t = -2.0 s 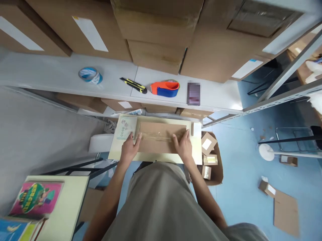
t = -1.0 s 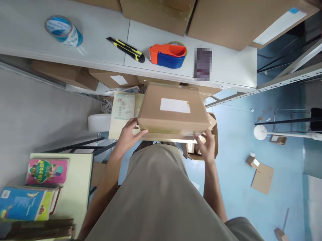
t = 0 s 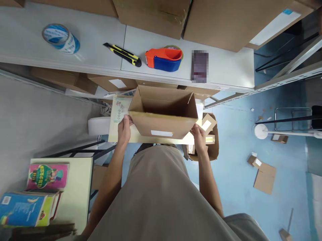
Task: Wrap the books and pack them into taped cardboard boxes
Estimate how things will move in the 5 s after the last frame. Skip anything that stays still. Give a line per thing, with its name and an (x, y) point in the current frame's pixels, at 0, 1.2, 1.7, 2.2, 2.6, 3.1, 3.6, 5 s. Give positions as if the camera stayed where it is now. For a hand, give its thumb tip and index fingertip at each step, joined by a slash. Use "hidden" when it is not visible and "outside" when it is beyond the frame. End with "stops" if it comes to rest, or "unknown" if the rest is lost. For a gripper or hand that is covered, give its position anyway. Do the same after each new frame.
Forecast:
book wrapped in white foam: (121, 110) (121, 110) (121, 109) (121, 110) (118, 104) (102, 114) (160, 114) (163, 126)
left hand: (126, 116)/(134, 118) (128, 117)/(127, 116) (135, 117)/(125, 110) (139, 114)/(132, 110) (121, 117)/(117, 112) (94, 130)/(87, 122) (152, 132)/(150, 120) unknown
right hand: (197, 125)/(189, 124) (192, 125)/(194, 124) (183, 134)/(186, 134) (177, 132)/(178, 132) (177, 132)/(175, 130) (148, 131)/(148, 118) (171, 121)/(169, 109) (172, 123)/(170, 121)

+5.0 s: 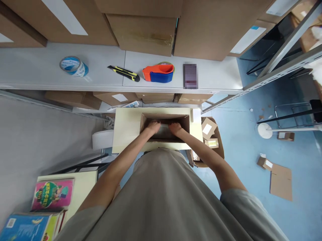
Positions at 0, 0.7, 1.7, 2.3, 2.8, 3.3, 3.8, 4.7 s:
orange and blue tape dispenser: (159, 72) (159, 72) (159, 72) (159, 72) (161, 77) (159, 125) (154, 132) (148, 139)
right hand: (172, 128)/(170, 127) (175, 141)/(177, 135) (184, 135)/(181, 127) (168, 92)/(167, 78) (163, 87)/(165, 82) (154, 134)/(157, 130) (153, 140)/(158, 137) (154, 148)/(156, 141)

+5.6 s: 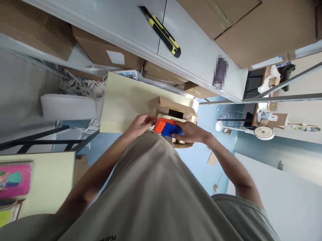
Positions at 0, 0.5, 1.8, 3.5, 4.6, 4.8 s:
orange and blue tape dispenser: (168, 128) (194, 124) (173, 114) (203, 122) (193, 122) (197, 123)
left hand: (158, 122)/(156, 120) (146, 109)/(144, 111) (160, 120)/(158, 102) (164, 115)/(160, 106) (159, 117)/(162, 107) (158, 117)/(162, 106)
right hand: (171, 135)/(176, 132) (193, 128)/(203, 132) (166, 115)/(181, 118) (205, 124)/(204, 123) (196, 125)/(197, 124) (198, 125)/(198, 126)

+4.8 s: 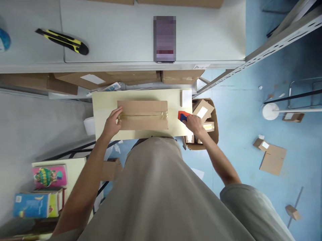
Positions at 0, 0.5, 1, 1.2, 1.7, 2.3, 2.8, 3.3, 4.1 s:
brown cardboard box with white labels: (143, 115) (136, 118) (136, 118) (136, 118) (142, 115) (138, 111) (139, 113) (142, 117) (133, 112)
orange and blue tape dispenser: (185, 117) (149, 78) (109, 32) stops
left hand: (121, 121)/(124, 109) (140, 104)/(139, 83) (122, 89)/(108, 65) (119, 107)/(113, 97) (128, 114)/(127, 116) (119, 118)/(117, 113) (124, 131)/(121, 126) (125, 133)/(124, 126) (111, 124)/(108, 114)
right hand: (184, 120)/(188, 121) (149, 94)/(152, 84) (113, 51)/(106, 26) (138, 86)/(146, 69) (160, 115)/(167, 111) (162, 119)/(164, 115) (162, 128)/(161, 126) (159, 133)/(160, 130) (147, 88)/(145, 75)

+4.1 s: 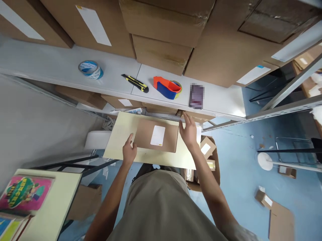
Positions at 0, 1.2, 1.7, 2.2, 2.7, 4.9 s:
orange and blue tape dispenser: (168, 88) (172, 168) (177, 187) (180, 193) (179, 193) (189, 155)
left hand: (135, 143)/(135, 133) (170, 182)/(169, 179) (175, 193)/(173, 181) (176, 196)/(173, 193) (171, 193)/(170, 192) (162, 150)/(162, 149)
right hand: (181, 122)/(182, 113) (171, 178)/(170, 170) (178, 197)/(179, 187) (181, 204)/(181, 194) (181, 205)/(182, 195) (188, 161)/(192, 158)

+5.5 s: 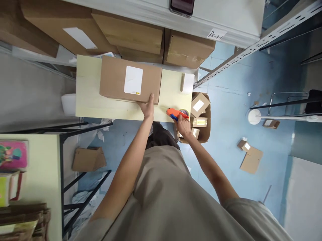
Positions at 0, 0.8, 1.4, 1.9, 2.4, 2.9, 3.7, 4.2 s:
brown cardboard box with white labels: (131, 80) (141, 86) (142, 82) (137, 87) (138, 83) (134, 83) (133, 83) (131, 84)
orange and blue tape dispenser: (177, 114) (194, 114) (179, 92) (149, 109) (161, 103) (171, 98) (175, 104) (173, 89)
left hand: (151, 94)/(143, 92) (147, 106)/(138, 100) (148, 107)/(139, 101) (129, 88)/(115, 77) (153, 75)/(133, 60) (154, 85)/(142, 66) (156, 102)/(160, 93) (157, 102)/(161, 93)
right hand: (175, 120)/(179, 117) (189, 116)/(192, 113) (178, 98)/(178, 92) (153, 113)/(150, 113) unknown

